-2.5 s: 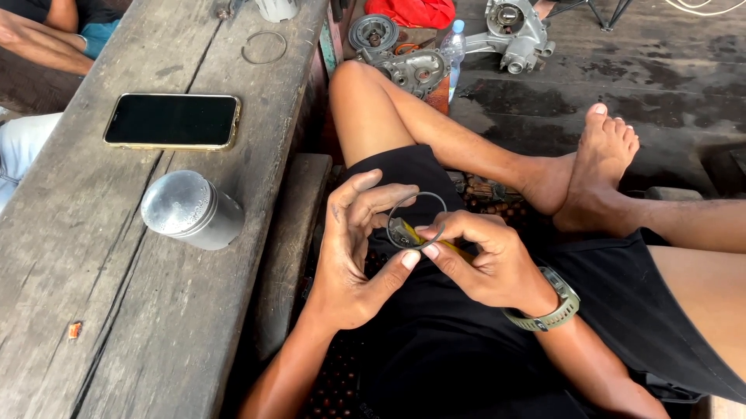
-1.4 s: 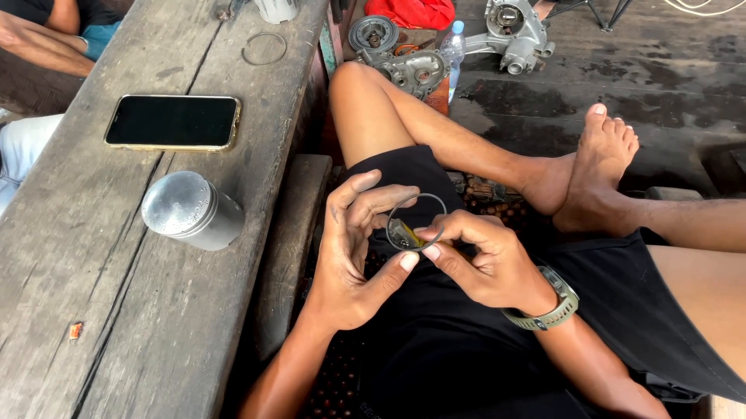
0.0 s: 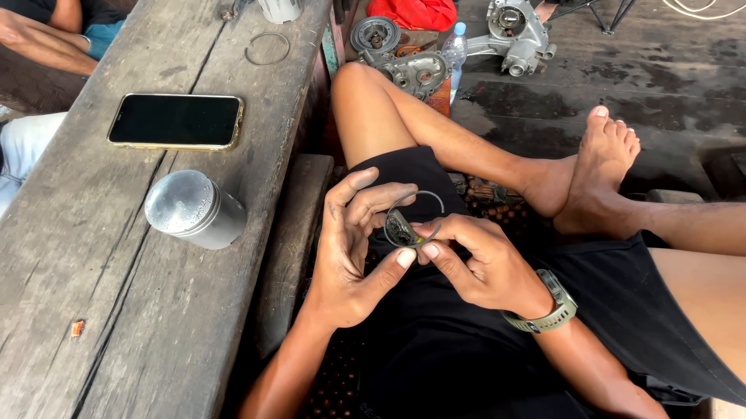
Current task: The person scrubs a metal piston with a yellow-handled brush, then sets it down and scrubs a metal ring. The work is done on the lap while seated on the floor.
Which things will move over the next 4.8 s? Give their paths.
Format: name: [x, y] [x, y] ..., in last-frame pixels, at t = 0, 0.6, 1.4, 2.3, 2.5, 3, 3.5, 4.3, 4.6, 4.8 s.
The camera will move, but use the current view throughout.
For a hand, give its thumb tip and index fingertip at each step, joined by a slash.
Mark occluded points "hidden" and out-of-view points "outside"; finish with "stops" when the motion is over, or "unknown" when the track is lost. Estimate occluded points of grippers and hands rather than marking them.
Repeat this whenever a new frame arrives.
left hand: [409, 254]/[374, 177] [411, 254]/[376, 177] [412, 256]/[376, 176] [419, 261]/[377, 177] [419, 262]/[378, 177] [423, 265]/[378, 177] stops
right hand: [427, 251]/[426, 245] [429, 249]/[428, 240] [430, 243]/[426, 233] [431, 248]/[428, 241] [431, 252]/[426, 241] [429, 253]/[421, 239] [430, 235]/[424, 224] [426, 261]/[422, 246] [428, 241]/[425, 228] [425, 245]/[420, 232]

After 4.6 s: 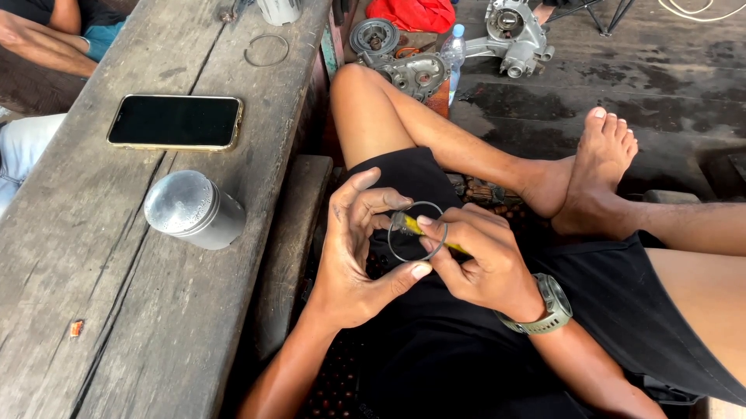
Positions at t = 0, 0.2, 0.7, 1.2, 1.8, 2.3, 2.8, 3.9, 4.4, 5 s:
yellow-handled brush: [434, 235] [434, 238] [433, 235] [435, 234] [432, 243] [431, 241] [427, 248] [429, 238] [439, 225] [445, 218]
right hand: [427, 241]/[423, 228] [424, 245]/[419, 232] [426, 241]/[423, 228] [426, 241]/[423, 226] [422, 251]/[418, 237] [421, 251]/[417, 235] [418, 259]/[416, 242] [423, 248]/[422, 237] [434, 228]/[435, 194] [440, 222]/[438, 193]

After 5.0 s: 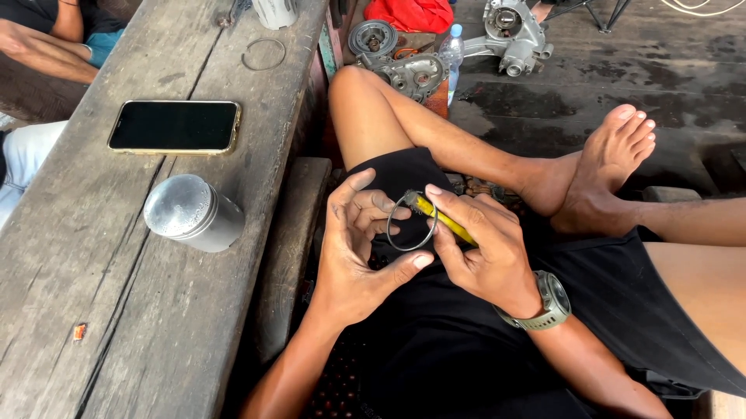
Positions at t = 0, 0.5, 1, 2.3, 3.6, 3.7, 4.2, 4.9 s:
yellow-handled brush: [442, 218] [446, 221] [443, 222] [420, 235] [424, 225] [418, 233] [424, 226] [425, 223]
right hand: [437, 222]/[434, 192] [438, 225]/[439, 194] [435, 227]/[441, 190] [414, 249]/[427, 251] [420, 235]/[433, 248] [416, 242]/[432, 251] [419, 237]/[432, 246] [420, 237]/[425, 235]

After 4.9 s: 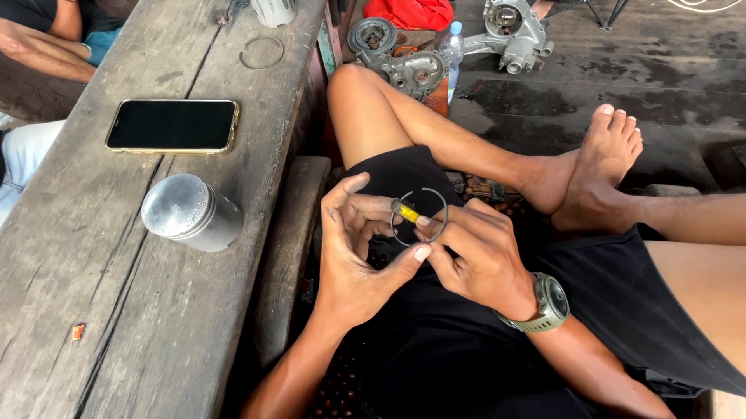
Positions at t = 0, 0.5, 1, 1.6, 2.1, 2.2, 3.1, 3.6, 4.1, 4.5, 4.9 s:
thin metal piston ring: [418, 218] [416, 223] [413, 223] [413, 225] [413, 226] [412, 226] [409, 223] [409, 223] [406, 214] [379, 192] [373, 193]
yellow-handled brush: [425, 222] [423, 229] [426, 237] [430, 236] [430, 235] [428, 239] [427, 235] [427, 235] [434, 221] [528, 189] [532, 173]
left hand: [425, 249]/[369, 179] [430, 253]/[370, 180] [425, 253]/[365, 178] [426, 255]/[367, 176] [421, 253]/[369, 177] [421, 253]/[368, 176] [415, 251]/[365, 175] [413, 251]/[360, 172] [405, 243]/[353, 168] [378, 223]/[328, 164] [373, 225]/[321, 166]
right hand: [420, 236]/[425, 234] [417, 242]/[430, 246] [417, 249]/[431, 250] [422, 248]/[435, 251] [422, 247]/[435, 251] [422, 250]/[435, 254] [420, 247]/[433, 251] [421, 249]/[433, 250] [430, 231]/[438, 231] [532, 176]/[545, 180] [534, 164]/[548, 164]

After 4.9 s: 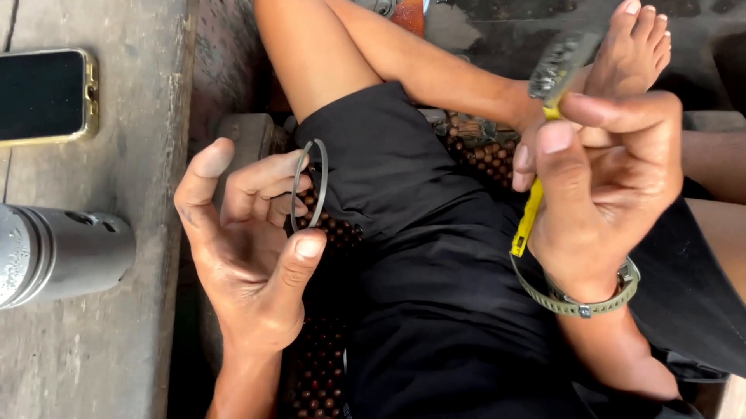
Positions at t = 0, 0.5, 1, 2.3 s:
thin metal piston ring: [309, 186] [309, 189] [325, 193] [375, 224]
yellow-handled brush: [548, 140] [575, 121] [418, 182] [405, 233]
left hand: [313, 238]/[222, 152] [311, 240]/[225, 154] [327, 240]/[246, 160] [379, 273]/[293, 156]
right hand: [551, 126]/[574, 123] [578, 118]/[608, 98] [428, 204]/[425, 174] [401, 245]/[408, 246]

